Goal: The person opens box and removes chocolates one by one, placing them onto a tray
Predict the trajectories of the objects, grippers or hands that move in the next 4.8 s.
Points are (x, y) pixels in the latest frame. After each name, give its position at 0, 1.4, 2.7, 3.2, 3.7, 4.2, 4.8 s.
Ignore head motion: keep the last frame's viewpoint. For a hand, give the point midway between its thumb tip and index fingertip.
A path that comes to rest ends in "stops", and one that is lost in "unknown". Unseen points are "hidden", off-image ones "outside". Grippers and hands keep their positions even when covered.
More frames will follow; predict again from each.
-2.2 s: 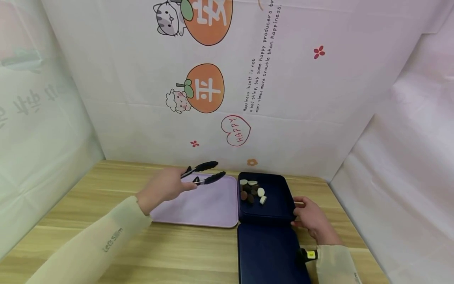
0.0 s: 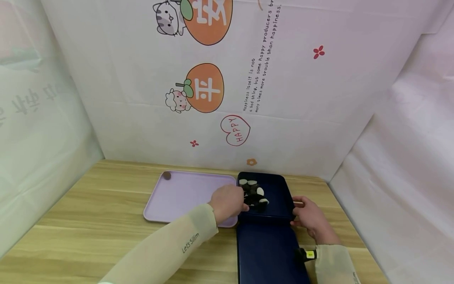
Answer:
black-tipped metal tongs: (253, 201) (258, 200) (257, 198) (247, 189) (213, 176) (179, 177) (174, 177)
round white chocolate: (264, 201) (268, 201) (269, 197) (261, 186) (226, 173) (190, 174) (184, 174)
left hand: (244, 212) (250, 209) (251, 205) (242, 189) (209, 180) (172, 187) (168, 188)

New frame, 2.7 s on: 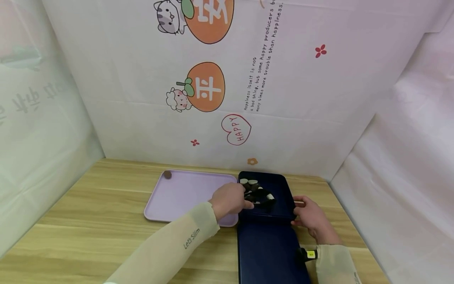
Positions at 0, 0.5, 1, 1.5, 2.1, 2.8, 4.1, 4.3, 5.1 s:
black-tipped metal tongs: (258, 198) (247, 189) (214, 176) (180, 177) (175, 176) (175, 176) (228, 173) (242, 179) (252, 195)
round white chocolate: (270, 196) (262, 186) (227, 173) (191, 174) (185, 173) stops
left hand: (252, 205) (243, 188) (210, 179) (173, 186) (169, 187) (169, 187) (222, 177) (236, 182) (248, 196)

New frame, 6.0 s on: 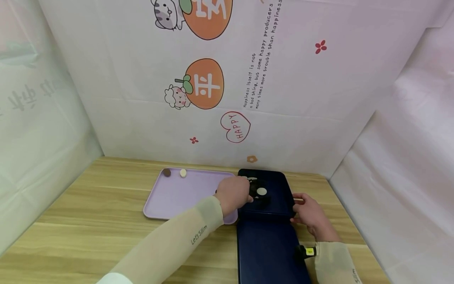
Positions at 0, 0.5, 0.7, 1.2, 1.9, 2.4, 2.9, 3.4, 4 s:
black-tipped metal tongs: (258, 196) (254, 194) (253, 193) (258, 193) (257, 182) (227, 168) (198, 174) (190, 176) (191, 176)
oval white chocolate: (262, 191) (262, 191) (261, 191) (267, 192) (271, 177) (240, 164) (209, 171) (200, 173) (201, 173)
left hand: (250, 203) (247, 203) (246, 201) (250, 202) (251, 183) (221, 174) (193, 183) (184, 187) (185, 186)

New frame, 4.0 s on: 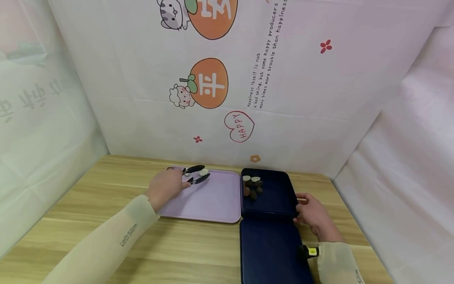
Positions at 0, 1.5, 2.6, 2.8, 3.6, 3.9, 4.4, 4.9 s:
black-tipped metal tongs: (195, 174) (203, 175) (252, 191) (256, 197) (259, 197) (260, 197) (260, 196) (250, 175)
small dark chocolate: (260, 190) (260, 190) (260, 190) (260, 190) (265, 191) (269, 195) (271, 195) (266, 172)
left hand: (189, 185) (198, 184) (246, 203) (250, 205) (253, 205) (252, 206) (254, 206) (247, 179)

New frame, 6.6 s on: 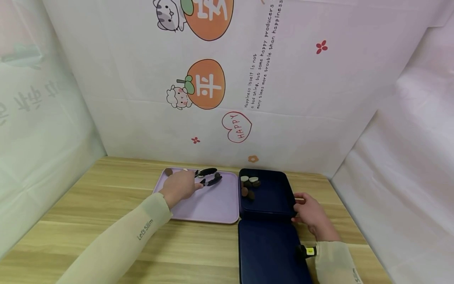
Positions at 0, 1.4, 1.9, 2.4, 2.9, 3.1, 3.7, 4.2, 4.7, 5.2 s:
black-tipped metal tongs: (207, 177) (249, 187) (253, 189) (255, 189) (258, 196) (257, 196) (261, 195) (247, 164) (217, 167) (223, 178)
round dark chocolate: (257, 184) hidden (259, 185) (262, 188) (264, 191) (265, 192) (274, 193) (262, 159) (230, 164) (233, 177)
left hand: (202, 184) (245, 197) (249, 199) (249, 200) (250, 203) (250, 202) (256, 199) (238, 168) (212, 176) (217, 189)

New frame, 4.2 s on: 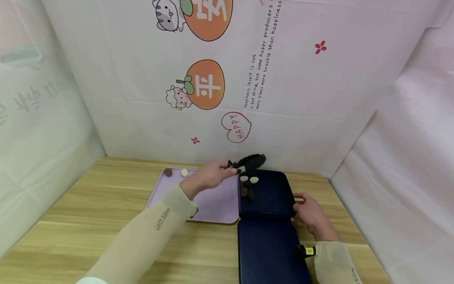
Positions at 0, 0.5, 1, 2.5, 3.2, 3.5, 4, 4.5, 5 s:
black-tipped metal tongs: (247, 164) (217, 167) (222, 178) (219, 171) (240, 186) (245, 190) (249, 196) (248, 196) (252, 195)
round dark chocolate: (262, 159) (229, 164) (232, 177) (232, 179) (232, 179) hidden hidden hidden hidden
brown chocolate: (250, 195) (250, 195) (250, 195) (250, 195) (250, 195) (250, 195) (250, 195) (250, 195) (265, 197)
left hand: (237, 168) (211, 176) (216, 189) (214, 176) (230, 191) (238, 194) (241, 197) (242, 197) (245, 196)

